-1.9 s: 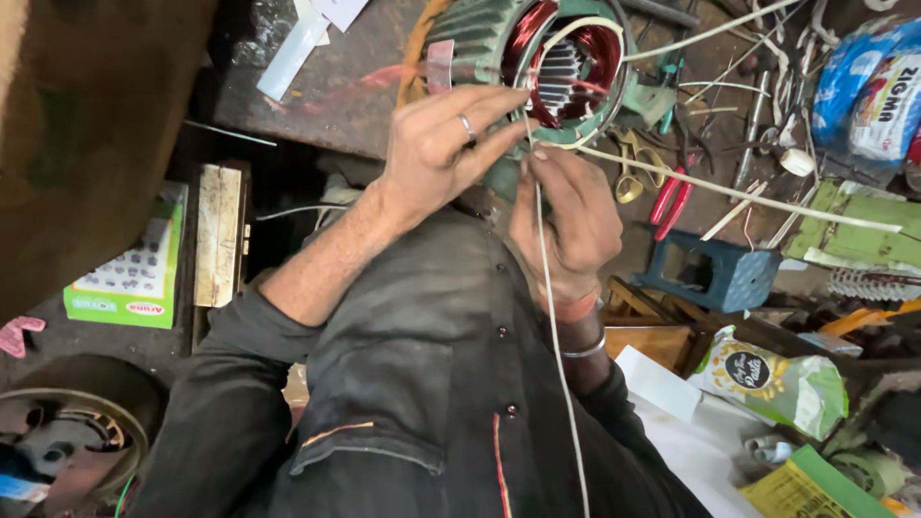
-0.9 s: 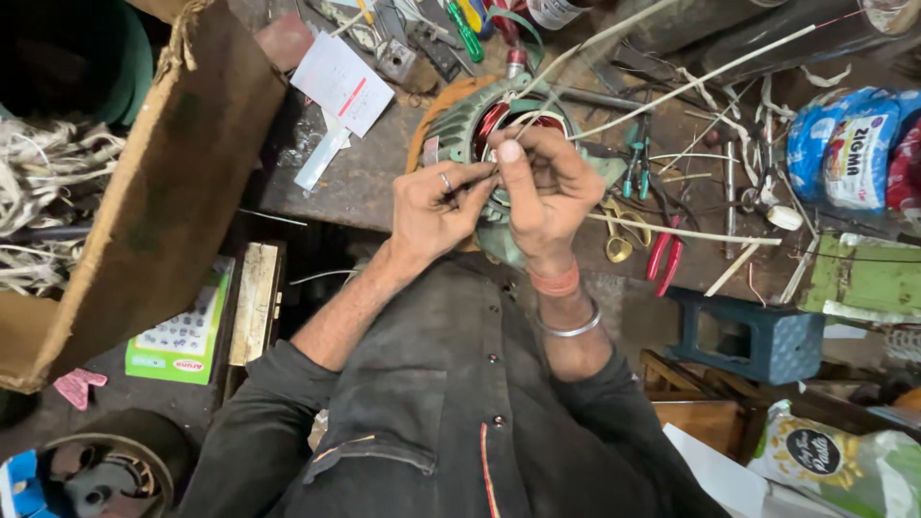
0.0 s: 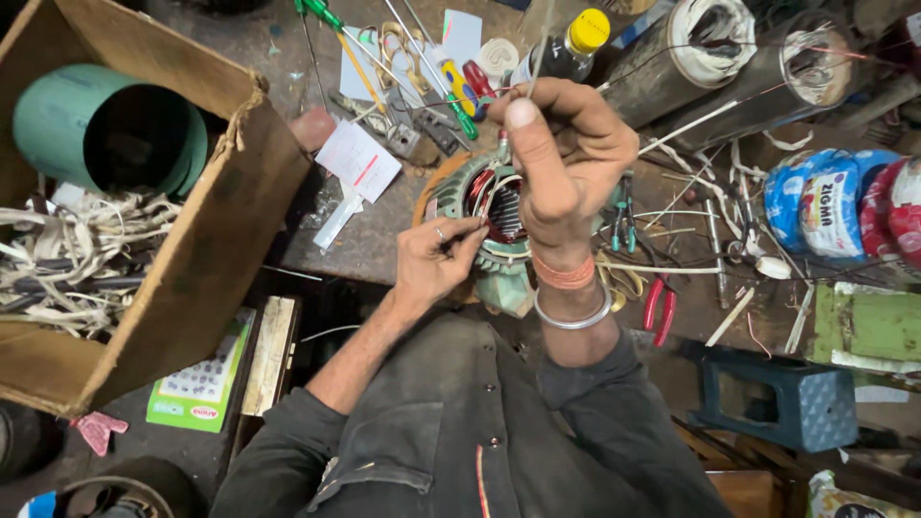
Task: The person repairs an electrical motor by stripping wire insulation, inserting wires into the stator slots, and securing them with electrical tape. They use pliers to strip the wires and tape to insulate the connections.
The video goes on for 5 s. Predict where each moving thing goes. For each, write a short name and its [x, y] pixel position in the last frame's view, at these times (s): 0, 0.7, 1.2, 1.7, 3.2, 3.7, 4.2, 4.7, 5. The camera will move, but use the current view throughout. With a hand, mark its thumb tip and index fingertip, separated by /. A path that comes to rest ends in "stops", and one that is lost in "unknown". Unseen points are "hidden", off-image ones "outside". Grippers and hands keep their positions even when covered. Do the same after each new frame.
thin white insulation sleeve: [541, 50] [603, 399] [667, 437] [619, 281] [637, 281] [626, 276] [613, 270] [609, 268] [614, 282]
thick cream insulation sleeve: hidden hidden hidden hidden hidden hidden hidden [659, 263] [630, 295]
black-handled cutting pliers: [651, 261] [651, 261] [651, 261] [638, 269] [599, 322] [579, 323] [661, 257] hidden hidden
copper lead wire: [489, 206] [354, 154] hidden hidden hidden hidden hidden hidden hidden
left hand: [482, 232]/[480, 220] [500, 372]/[499, 361] [613, 409]/[623, 386] [623, 280]/[618, 288] [622, 294]/[616, 297] [639, 261]/[627, 268] [617, 281]/[612, 270] [619, 283]/[615, 276] [620, 295]/[617, 297]
right hand: [528, 109]/[525, 94] [666, 390]/[668, 381] [631, 403]/[636, 408] [665, 277]/[672, 263] [653, 346]/[638, 340] [634, 340]/[624, 338] [700, 245]/[712, 244] [670, 244]/[665, 248] [645, 273]/[638, 280]

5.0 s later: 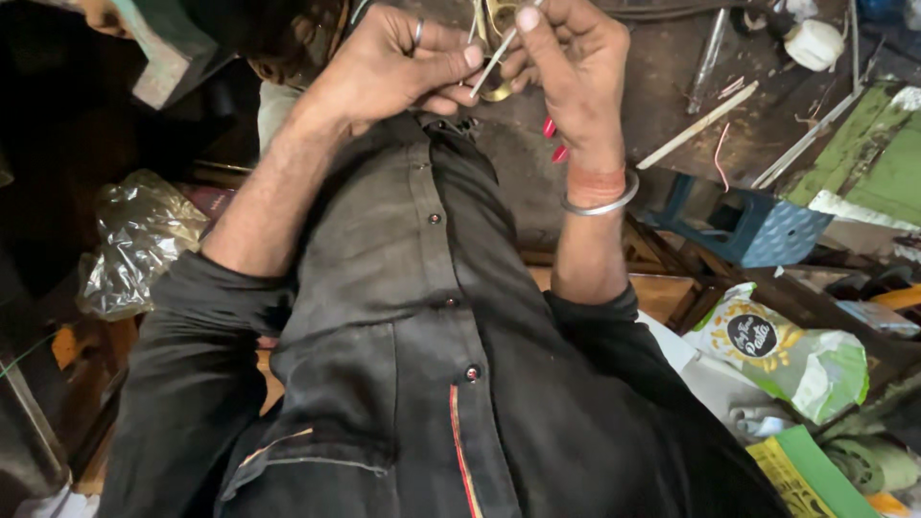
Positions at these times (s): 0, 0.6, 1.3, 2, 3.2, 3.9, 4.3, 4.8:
thin white insulation sleeve: [473, 26] [481, 61] [513, 62] outside outside [565, 5] hidden hidden
thick cream insulation sleeve: [497, 58] [488, 51] [522, 50] outside outside [588, 5] [543, 41] [501, 44]
black-handled cutting pliers: hidden hidden hidden hidden hidden [535, 126] [525, 114] [528, 52]
left hand: [474, 55]/[482, 58] [476, 95]/[481, 94] [453, 151]/[458, 148] [501, 19]/outside [465, 4]/outside [497, 42]/outside [472, 81]/[515, 15] [469, 32]/outside
right hand: [529, 12]/[520, 28] [496, 37]/[489, 33] outside [500, 25]/[484, 4] unknown

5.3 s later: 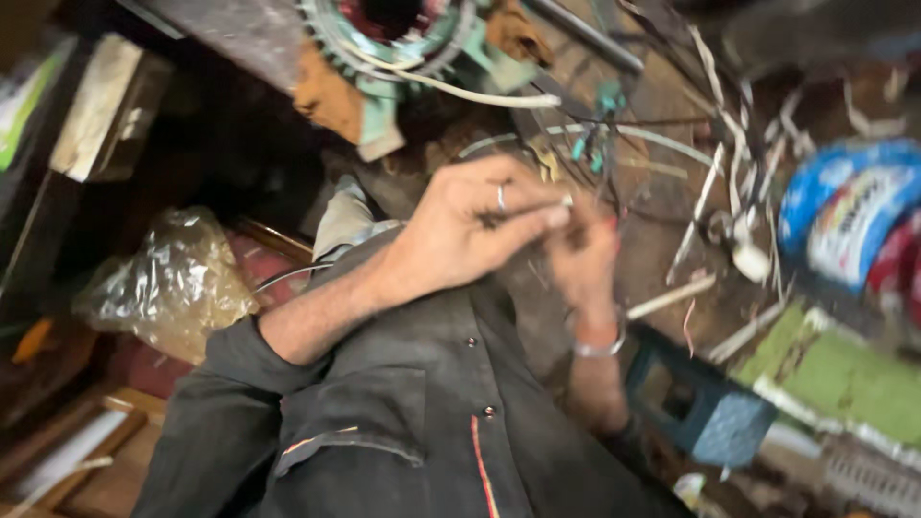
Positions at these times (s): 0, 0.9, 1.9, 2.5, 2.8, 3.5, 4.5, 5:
thin white insulation sleeve: hidden [328, 138] outside hidden hidden hidden hidden hidden
thick cream insulation sleeve: [566, 201] [327, 119] outside hidden hidden hidden hidden hidden
left hand: [550, 217]/[564, 193] outside outside unknown
right hand: [544, 221]/[556, 197] [366, 234]/[365, 223] [411, 77]/[430, 18] unknown

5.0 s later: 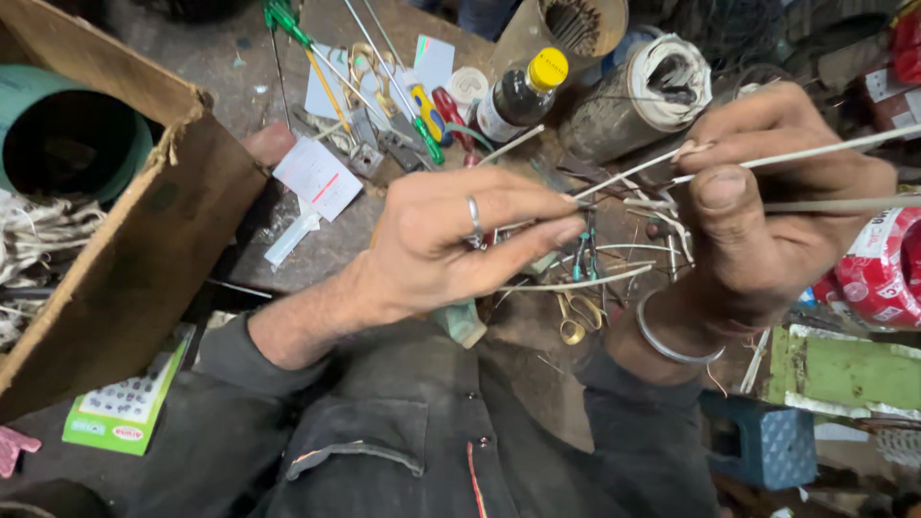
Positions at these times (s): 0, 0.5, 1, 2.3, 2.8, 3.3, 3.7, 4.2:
thin white insulation sleeve: [806, 154] [802, 165] [758, 172] [622, 188] [599, 213] [558, 218] [570, 222] [563, 227]
thick cream insulation sleeve: [835, 206] [817, 213] [791, 181] [581, 162] [548, 163] [535, 179] [502, 196] [488, 211]
copper lead wire: [619, 197] [608, 189] [573, 195] [485, 226] [470, 241] [468, 249] [461, 255] [455, 263]
left hand: [581, 237]/[580, 197] [564, 218]/[564, 197] [544, 217]/[544, 195] [478, 234]/[468, 224] [471, 243]/[460, 232] [467, 255]/[457, 244] [459, 261]/[453, 252] [454, 264]/[444, 254]
right hand: [702, 167]/[716, 154] [674, 178]/[693, 169] [619, 185]/[629, 173] [490, 223]/[507, 232] [483, 237]/[495, 239] [477, 245]/[486, 245] [471, 256]/[481, 255] [464, 260]/[472, 260]

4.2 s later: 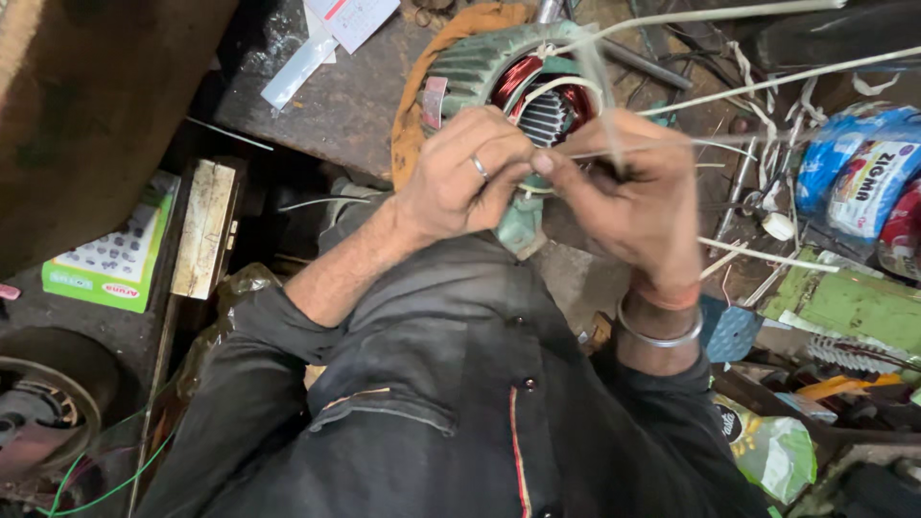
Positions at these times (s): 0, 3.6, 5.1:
thick cream insulation sleeve: [600, 94] [843, 245] outside
copper lead wire: [534, 158] hidden outside
left hand: [529, 158]/[524, 146] outside outside
right hand: [548, 158]/[558, 159] outside outside

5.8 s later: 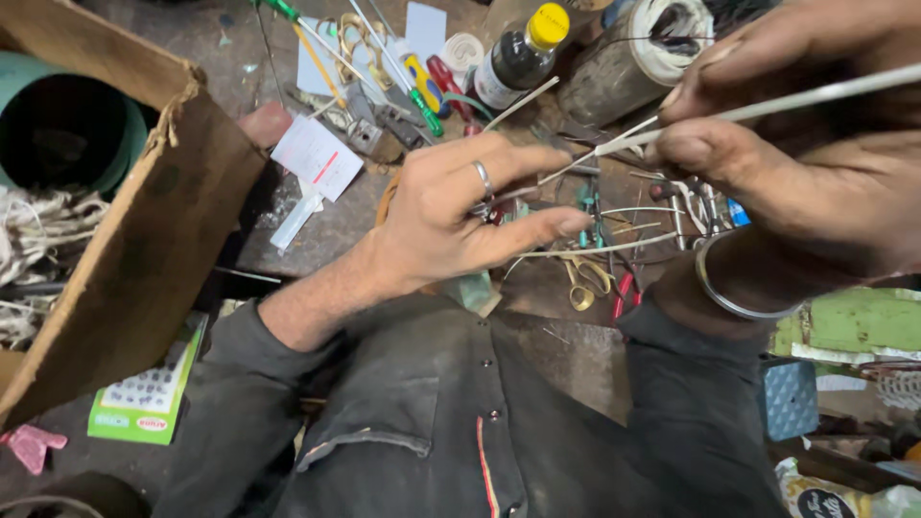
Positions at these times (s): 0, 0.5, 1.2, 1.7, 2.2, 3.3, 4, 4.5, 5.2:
thick cream insulation sleeve: [770, 108] [682, 88] [669, 121] [614, 159] [606, 164] [550, 196] hidden hidden hidden
copper lead wire: [561, 173] [534, 179] [511, 191] [471, 226] [455, 224] [452, 230] [606, 121] [559, 85] [549, 181]
left hand: [575, 231]/[558, 162] [597, 248]/[538, 171] [558, 235]/[508, 182] [517, 256]/[471, 217] [444, 233]/[439, 216] [455, 262]/[437, 217] [577, 139]/[587, 117] [505, 112]/[514, 98] [488, 184]/[503, 162]
right hand: [682, 120]/[712, 42] [574, 157]/[602, 133] [535, 182]/[546, 160] [494, 216]/[493, 197] [473, 215]/[486, 197] [442, 241]/[439, 218] [438, 247]/[438, 219] [438, 244]/[442, 225] [442, 245]/[445, 220]

